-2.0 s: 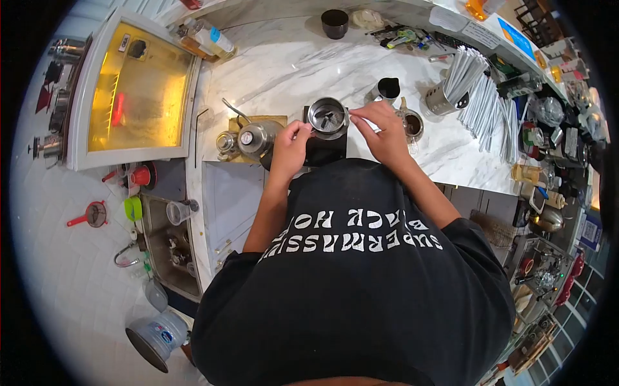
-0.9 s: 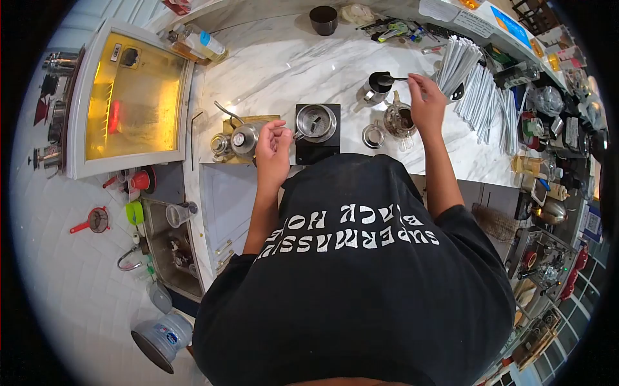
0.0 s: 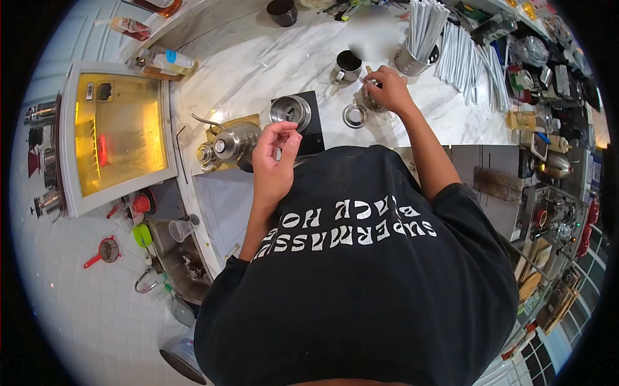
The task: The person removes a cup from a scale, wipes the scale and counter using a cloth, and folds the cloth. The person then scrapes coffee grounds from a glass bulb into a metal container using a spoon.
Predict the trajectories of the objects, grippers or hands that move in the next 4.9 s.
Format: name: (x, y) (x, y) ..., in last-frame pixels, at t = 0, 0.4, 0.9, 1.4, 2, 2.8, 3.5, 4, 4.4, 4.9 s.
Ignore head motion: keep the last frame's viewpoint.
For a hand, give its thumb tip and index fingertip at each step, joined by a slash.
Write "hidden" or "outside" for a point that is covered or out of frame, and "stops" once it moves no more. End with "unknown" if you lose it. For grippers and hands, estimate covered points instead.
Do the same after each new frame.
round glass teapot with coffee grounds: (374, 97) (374, 97) (374, 97) (383, 96) (373, 97) (270, 107) (201, 135) (163, 166) (148, 178) (139, 188)
metal spoon: (377, 71) (390, 86) (404, 89) (401, 94) (391, 102) (281, 111) (195, 172) (168, 203) (151, 213) (134, 220)
left hand: (296, 137)/(294, 126) (353, 134)/(358, 128) (400, 127)/(394, 120) (381, 119)/(385, 125) (352, 137)/(357, 143) (276, 152)/(278, 155) (214, 173)/(217, 177) (176, 193)/(179, 188) (164, 203)/(169, 206) (156, 210)/(161, 215)
right hand: (367, 86)/(369, 80) (393, 87)/(395, 87) (415, 94)/(415, 90) (411, 99)/(409, 94) (405, 108)/(403, 99) (304, 114)/(289, 103) (208, 177)/(188, 169) (182, 213)/(165, 208) (166, 222)/(148, 221) (148, 225)/(131, 228)

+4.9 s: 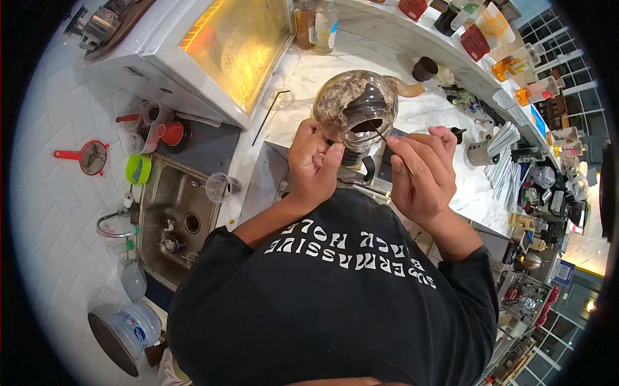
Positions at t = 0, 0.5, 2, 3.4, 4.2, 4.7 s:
round glass teapot with coffee grounds: (355, 108) (352, 109) (433, 115) (457, 131) (437, 123) (435, 120)
metal spoon: (382, 136) (381, 137) (456, 128) (466, 147) (459, 135) (449, 147)
left hand: (340, 145)/(327, 155) (339, 146)/(326, 156) (409, 134)/(408, 145) (431, 154)/(424, 163) (414, 147)/(413, 157) (413, 143)/(412, 154)
right hand: (390, 155)/(391, 141) (390, 151)/(393, 140) (479, 131)/(467, 127) (467, 160)/(471, 152) (476, 137)/(466, 133) (453, 157)/(454, 149)

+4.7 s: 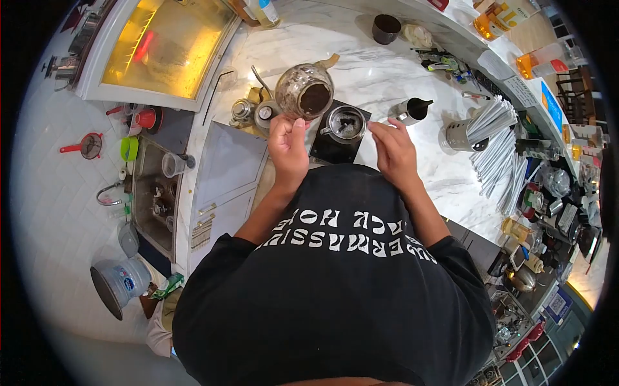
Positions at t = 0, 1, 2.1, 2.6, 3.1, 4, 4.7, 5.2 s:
round glass teapot with coffee grounds: (305, 92) (329, 96) (306, 91) (309, 94) (319, 101) (320, 99) (314, 97) (298, 93)
metal spoon: (364, 124) (350, 120) (377, 116) (374, 119) (344, 130) (341, 124) (326, 124) (306, 117)
left hand: (300, 121)/(300, 134) (319, 127)/(311, 139) (302, 119)/(296, 135) (303, 123)/(297, 138) (310, 134)/(301, 146) (313, 133)/(308, 146) (304, 129)/(296, 142) (286, 124)/(276, 135)
right hand: (373, 137)/(369, 126) (363, 136)/(360, 123) (400, 125)/(392, 118) (394, 137)/(391, 129) (360, 140)/(354, 131) (354, 144)/(349, 131) (344, 149)/(334, 136) (326, 137)/(312, 123)

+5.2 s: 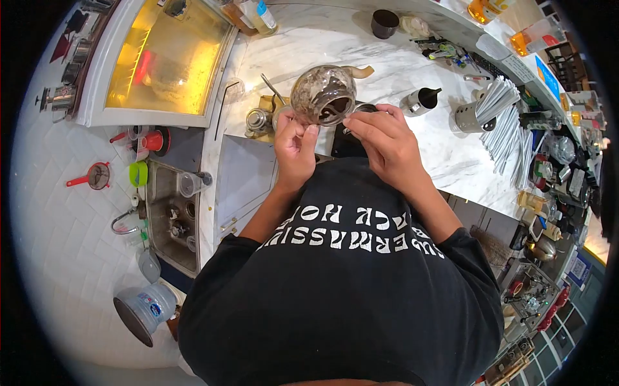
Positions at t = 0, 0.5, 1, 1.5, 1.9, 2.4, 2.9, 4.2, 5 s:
round glass teapot with coffee grounds: (323, 96) (320, 93) (327, 84) (339, 79) (346, 78) (344, 77) (333, 80) (332, 92) (331, 94)
metal spoon: (340, 118) (328, 113) (347, 102) (359, 101) (365, 103) (377, 94) (389, 126) (343, 117) (350, 122)
left hand: (316, 127)/(306, 139) (307, 124)/(296, 134) (315, 113)/(304, 123) (328, 108)/(317, 118) (334, 108)/(324, 117) (333, 105)/(325, 115) (322, 107)/(314, 119) (319, 122)/(310, 133) (318, 125)/(309, 134)
right hand: (361, 135)/(349, 123) (350, 130)/(335, 116) (366, 126)/(356, 111) (373, 124)/(368, 108) (382, 107)/(371, 99) (404, 104)/(393, 96) (400, 138)/(401, 127) (358, 137)/(353, 125) (363, 141)/(357, 130)

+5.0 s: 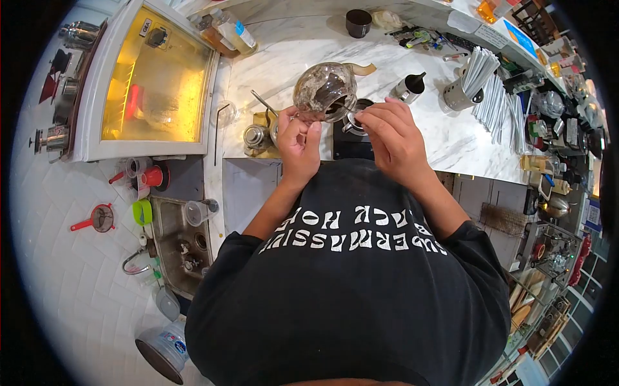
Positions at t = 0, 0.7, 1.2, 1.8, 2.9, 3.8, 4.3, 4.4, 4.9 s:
round glass teapot with coffee grounds: (325, 92) (320, 95) (321, 96) (322, 85) (344, 78) (335, 74) (336, 76) (336, 77) (335, 71)
metal spoon: (350, 111) (345, 115) (354, 104) (392, 103) (372, 89) (362, 86) (355, 98) (357, 93) (367, 89)
left hand: (318, 123)/(311, 134) (316, 128)/(311, 139) (316, 127)/(310, 138) (319, 114)/(315, 125) (335, 107)/(331, 119) (325, 105)/(320, 117) (327, 106)/(321, 116) stops
right hand: (366, 128)/(360, 117) (362, 128)/(355, 120) (376, 100)/(365, 100) (412, 110)/(405, 107) (385, 108)/(382, 97) (376, 103)/(373, 90) (371, 115)/(364, 99) (375, 113)/(367, 97) (387, 101)/(382, 91)

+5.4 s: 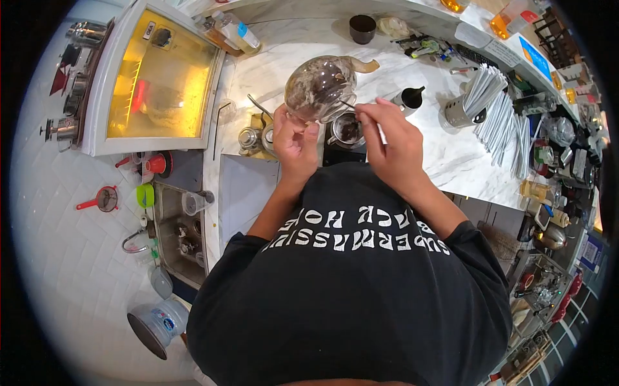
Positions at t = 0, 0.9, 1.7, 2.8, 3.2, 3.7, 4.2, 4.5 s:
round glass teapot with coffee grounds: (320, 88) (318, 94) (297, 112) (312, 112) (315, 110) (321, 108) stops
metal spoon: (348, 105) (362, 104) (365, 129) (337, 130) (342, 127) (349, 125) (348, 129) (349, 119)
left hand: (315, 124)/(308, 131) (315, 127)/(315, 137) (295, 145)/(301, 150) (311, 145)/(310, 154) (313, 143)/(312, 153) (319, 140)/(316, 150) stops
right hand: (365, 116)/(363, 103) (386, 102)/(374, 100) (380, 139)/(371, 131) (351, 142)/(345, 134) (358, 139)/(351, 131) (367, 139)/(359, 129) (365, 137)/(358, 128) (372, 118)/(358, 117)

